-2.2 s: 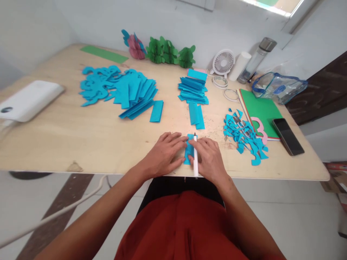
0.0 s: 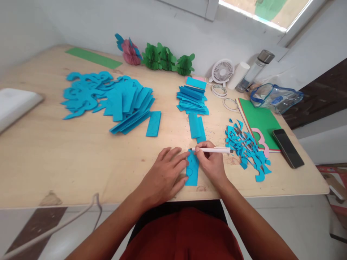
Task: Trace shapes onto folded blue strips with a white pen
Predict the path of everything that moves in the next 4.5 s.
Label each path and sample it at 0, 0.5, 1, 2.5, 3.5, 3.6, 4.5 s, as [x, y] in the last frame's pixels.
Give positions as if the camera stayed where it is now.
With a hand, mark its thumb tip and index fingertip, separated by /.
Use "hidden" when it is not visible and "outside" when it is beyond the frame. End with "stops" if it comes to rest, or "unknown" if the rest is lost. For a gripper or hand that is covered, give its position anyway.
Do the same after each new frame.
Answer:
white pen: [213, 150] [211, 150] [211, 151] [212, 160] [213, 162] [214, 163] [217, 170]
left hand: [186, 176]/[189, 169] [186, 176]/[189, 169] [186, 175]/[189, 169] [186, 176]/[194, 164] [186, 176]/[195, 162] [186, 177]/[195, 162] [186, 177]/[197, 165]
right hand: [197, 149]/[196, 152] [196, 149]/[195, 152] [195, 150]/[194, 152] [199, 156]/[198, 159] [200, 159]/[198, 161] [200, 159]/[198, 161] [204, 165]/[201, 167]

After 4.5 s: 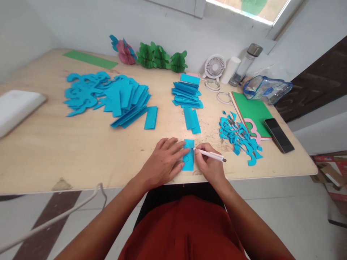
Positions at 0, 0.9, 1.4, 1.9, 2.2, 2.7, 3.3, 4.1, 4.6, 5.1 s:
white pen: [210, 155] [210, 159] [211, 160] [211, 158] [212, 158] [212, 158] [212, 158] [211, 159] [211, 159] [213, 162]
right hand: [197, 151]/[195, 153] [197, 155]/[196, 158] [196, 156]/[195, 159] [196, 156]/[195, 158] [197, 155]/[196, 157] [197, 155]/[196, 157] [198, 154]/[197, 155] [196, 156]/[195, 158] [197, 156]/[195, 159] [198, 158]/[197, 161]

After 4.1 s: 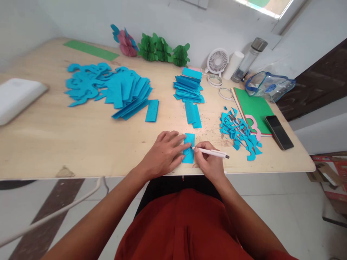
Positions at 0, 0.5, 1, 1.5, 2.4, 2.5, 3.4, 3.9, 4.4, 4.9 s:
white pen: [211, 152] [211, 153] [213, 155] [213, 156] [214, 159] [214, 159] [214, 163] [214, 165] [215, 165] [209, 170]
right hand: [196, 149]/[195, 152] [197, 149]/[195, 152] [198, 151]/[197, 154] [199, 152]/[197, 155] [200, 154]/[198, 157] [200, 154]/[198, 157] [201, 157]/[198, 160] [200, 158]/[198, 162] [201, 160]/[199, 163] [193, 163]/[192, 167]

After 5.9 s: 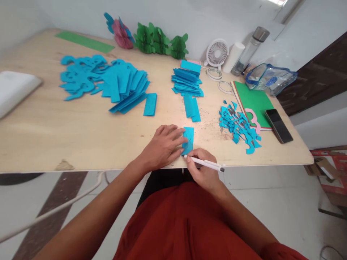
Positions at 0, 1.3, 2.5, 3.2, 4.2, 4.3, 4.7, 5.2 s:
white pen: [204, 162] [205, 164] [211, 161] [214, 158] [214, 158] [215, 158] [216, 157] [206, 164]
right hand: [189, 157]/[187, 161] [190, 157]/[188, 161] [196, 155]/[194, 159] [199, 153]/[198, 156] [199, 153]/[198, 156] [199, 153]/[198, 156] [200, 153]/[199, 155] [194, 154]/[189, 149]

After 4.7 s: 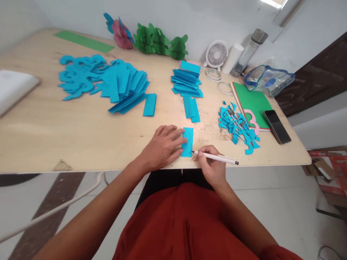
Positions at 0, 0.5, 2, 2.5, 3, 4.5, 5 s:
white pen: [216, 157] [206, 164] [202, 150] [203, 151] [206, 152] stops
right hand: [200, 153]/[199, 156] [194, 154]/[188, 149] [188, 144]/[186, 147] [189, 144]/[187, 147] [192, 146]/[190, 149] [194, 148]/[192, 150] [193, 148]/[192, 152]

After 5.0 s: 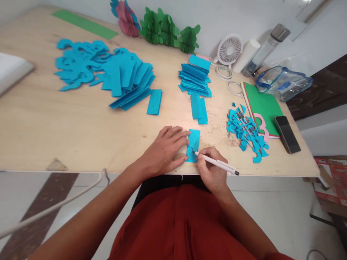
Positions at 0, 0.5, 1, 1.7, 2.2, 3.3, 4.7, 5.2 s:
white pen: [216, 162] [216, 163] [212, 163] [216, 162] [216, 161] [214, 162] [208, 161] [222, 159]
right hand: [201, 155]/[199, 158] [199, 157]/[198, 159] [195, 157]/[194, 160] [199, 157]/[199, 159] [201, 154]/[200, 156] [198, 156]/[197, 160] [196, 152]/[192, 154] [205, 149]/[202, 147]

